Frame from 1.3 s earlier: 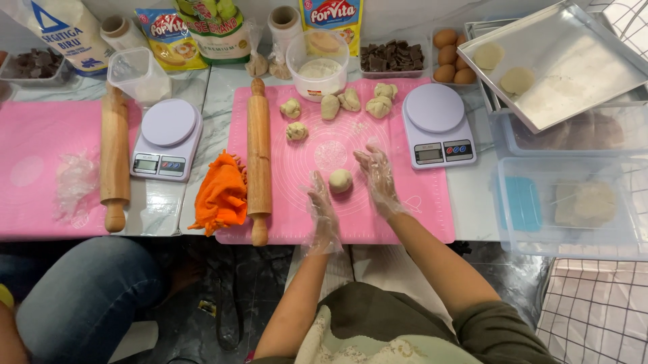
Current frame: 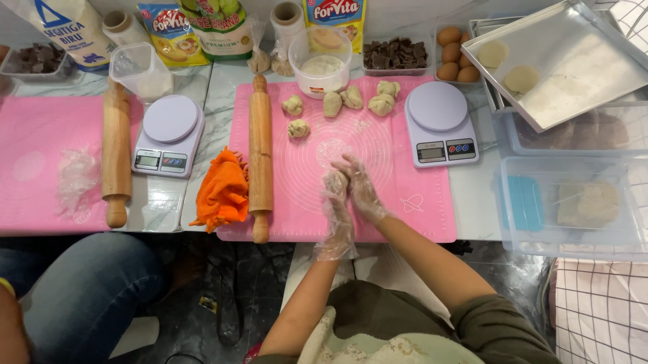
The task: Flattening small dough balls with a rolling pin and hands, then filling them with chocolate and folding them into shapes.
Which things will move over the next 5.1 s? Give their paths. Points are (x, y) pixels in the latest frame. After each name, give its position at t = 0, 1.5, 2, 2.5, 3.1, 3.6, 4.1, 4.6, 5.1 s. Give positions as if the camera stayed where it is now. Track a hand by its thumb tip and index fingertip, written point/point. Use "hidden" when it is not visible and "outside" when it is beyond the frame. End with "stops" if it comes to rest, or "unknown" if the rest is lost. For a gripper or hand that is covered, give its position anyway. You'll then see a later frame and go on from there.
left hand: (331, 205)/(335, 195) (292, 199)/(290, 193) (331, 186)/(332, 168) (314, 193)/(316, 171) (291, 201)/(302, 172) (319, 190)/(323, 171) (298, 190)/(301, 167) (300, 209)/(309, 186) (309, 216)/(314, 189)
right hand: (357, 162)/(343, 153) (334, 183)/(333, 164) (353, 161)/(351, 146) (336, 182)/(341, 162) (355, 155)/(347, 149) (345, 171)/(337, 160) (375, 164)/(361, 153) (333, 198)/(329, 182) (359, 170)/(349, 157)

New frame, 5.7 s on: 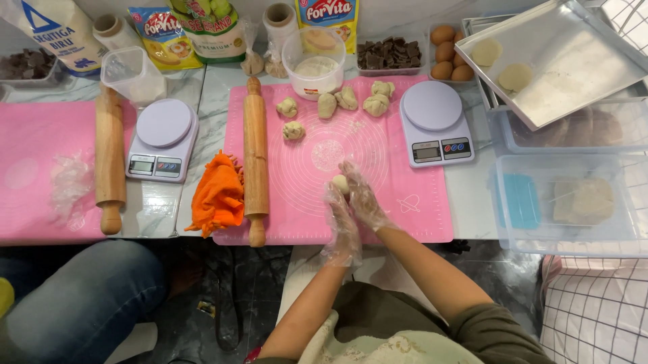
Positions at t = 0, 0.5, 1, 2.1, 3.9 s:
left hand: (338, 200)/(328, 182) (330, 200)/(325, 177) (313, 202)/(306, 180) (295, 181)/(285, 164) (311, 205)/(306, 180)
right hand: (344, 184)/(340, 166) (359, 175)/(351, 168) (369, 152)/(355, 141) (355, 174)/(345, 153) (371, 159)/(362, 146)

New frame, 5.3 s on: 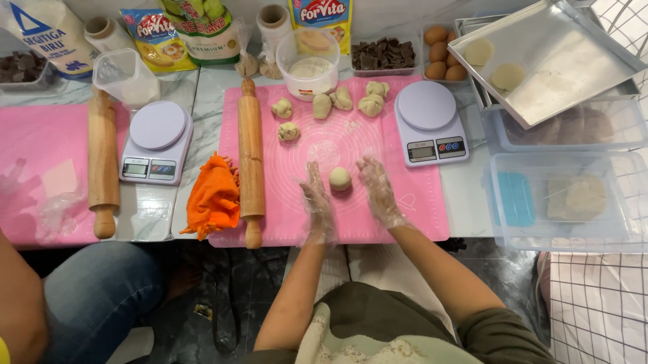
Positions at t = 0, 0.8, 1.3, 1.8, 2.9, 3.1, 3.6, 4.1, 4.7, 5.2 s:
smooth pale dough ball: (340, 179) (349, 179) (341, 181) (345, 178) (343, 186) (345, 184) (355, 185) (351, 189) (344, 191) (328, 186)
left hand: (316, 195)/(319, 170) (350, 190)/(330, 172) (337, 180)/(325, 161) (335, 193)/(327, 174) (320, 195)/(326, 175) (312, 202)/(317, 185) (301, 206)/(312, 178) (321, 208)/(317, 177) (300, 201)/(290, 196) (292, 191)/(279, 187)
right hand: (370, 170)/(362, 156) (357, 168)/(349, 160) (348, 182)/(351, 169) (378, 160)/(376, 146) (337, 192)/(342, 173) (335, 190)/(339, 172) (357, 191)/(361, 181) (338, 193)/(337, 183) (331, 194)/(325, 183) (320, 194)/(315, 185)

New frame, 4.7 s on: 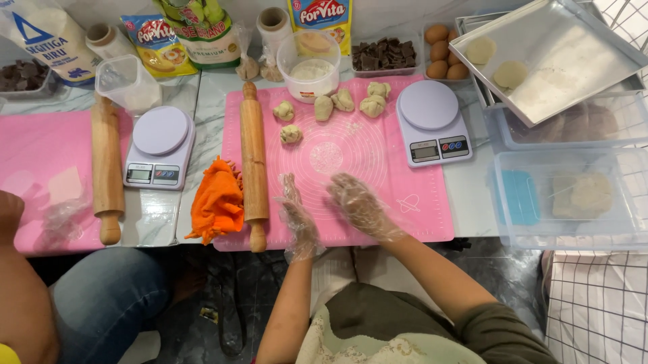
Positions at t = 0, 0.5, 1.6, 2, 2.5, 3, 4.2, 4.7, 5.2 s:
smooth pale dough ball: (344, 193) (328, 188) (337, 179) (338, 181) (347, 193) (361, 193) (356, 187) (337, 185) (336, 184)
left hand: (301, 203)/(290, 198) (293, 194)/(280, 191) (291, 208)/(289, 204) (292, 204)/(290, 199) (295, 203)/(291, 197) (298, 201)/(293, 198) (289, 212)/(299, 182) (287, 209)/(299, 181) (286, 203)/(295, 180)
right hand: (332, 197)/(325, 185) (321, 196)/(316, 187) (345, 201)/(350, 182) (329, 188)/(331, 177) (330, 195)/(329, 182) (350, 202)/(349, 194) (348, 198)/(347, 180) (332, 191)/(336, 176) (324, 194)/(325, 183)

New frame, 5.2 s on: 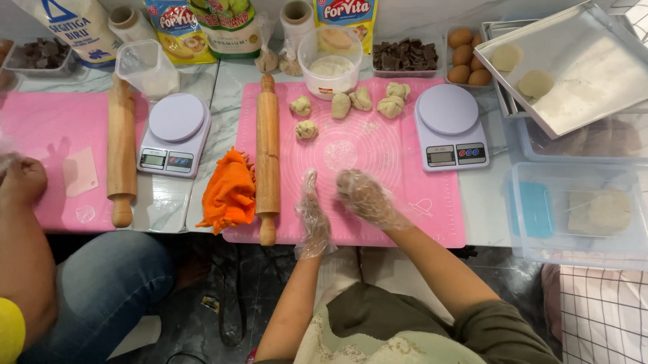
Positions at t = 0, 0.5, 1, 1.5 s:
smooth pale dough ball: (348, 185) (335, 181) (343, 186) (361, 188)
right hand: (336, 194)/(338, 183) (331, 198)/(333, 180) (333, 193)/(335, 174) (351, 188)/(353, 187)

